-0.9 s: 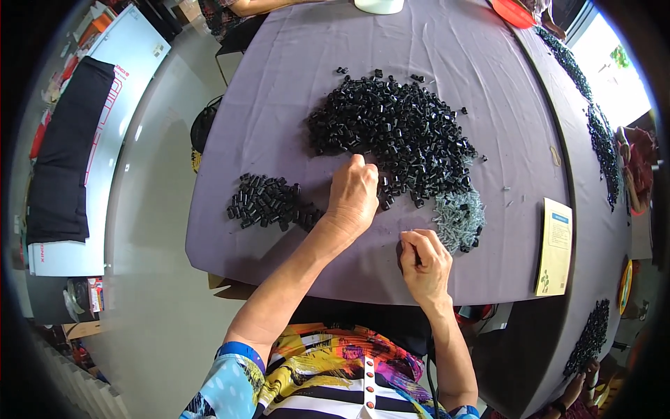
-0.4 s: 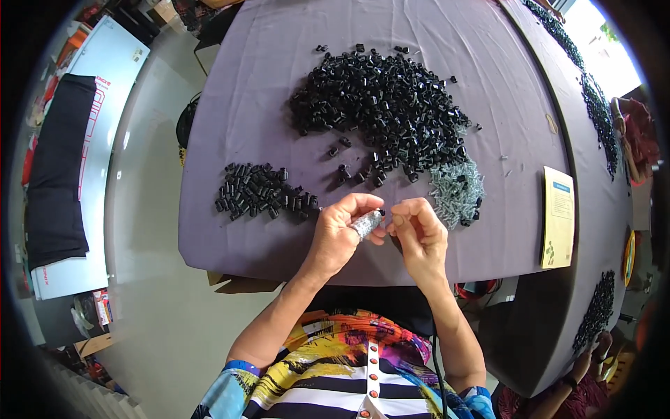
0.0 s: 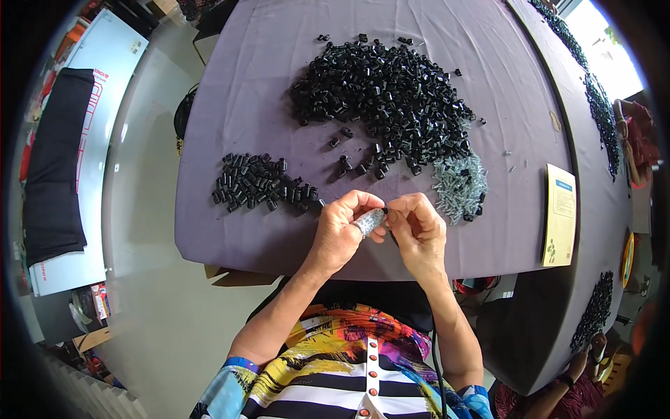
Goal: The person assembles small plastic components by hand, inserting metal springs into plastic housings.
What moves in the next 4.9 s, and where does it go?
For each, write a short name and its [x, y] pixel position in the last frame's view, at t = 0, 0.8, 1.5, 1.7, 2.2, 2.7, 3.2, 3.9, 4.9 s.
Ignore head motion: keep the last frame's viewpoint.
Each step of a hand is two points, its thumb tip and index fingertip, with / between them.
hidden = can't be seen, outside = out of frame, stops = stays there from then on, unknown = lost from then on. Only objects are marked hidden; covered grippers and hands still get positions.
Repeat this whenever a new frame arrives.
small black plastic housing: [384, 211] [364, 198] [338, 190] [337, 190] [365, 200] [368, 205] hidden hidden hidden
small black plastic clip piece: [334, 142] [334, 142] [337, 139] [348, 154] [376, 198] [370, 205] hidden hidden hidden
left hand: [375, 214]/[382, 206] [358, 204]/[360, 189] [332, 198]/[336, 186] [332, 198]/[335, 186] [356, 208]/[364, 197] [359, 209]/[367, 198] [365, 209]/[369, 193] [375, 215]/[380, 214] [357, 214]/[359, 206]
right hand: [391, 212]/[392, 209] [382, 206]/[382, 195] [348, 141]/[341, 134] [348, 137]/[344, 128] [382, 200]/[376, 189] [376, 207]/[369, 195] [376, 209]/[368, 197] [388, 223]/[386, 209] [383, 227]/[379, 218]

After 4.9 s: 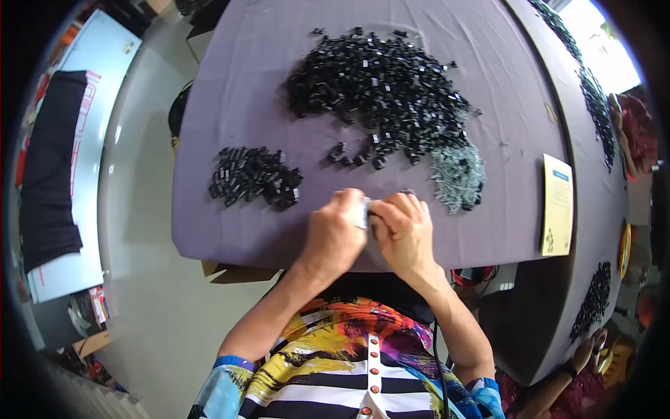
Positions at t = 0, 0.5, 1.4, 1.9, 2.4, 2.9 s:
left hand: [357, 205]/[358, 197] [299, 182]/[293, 175] [330, 121]/[331, 118] [347, 119]/[347, 116] [359, 119]/[363, 110] [356, 121]/[362, 110]
right hand: [384, 218]/[379, 209] [442, 182]/[434, 173] [446, 174]/[446, 167] [439, 185]/[437, 165] [439, 181]/[431, 163] [448, 163]/[443, 152]

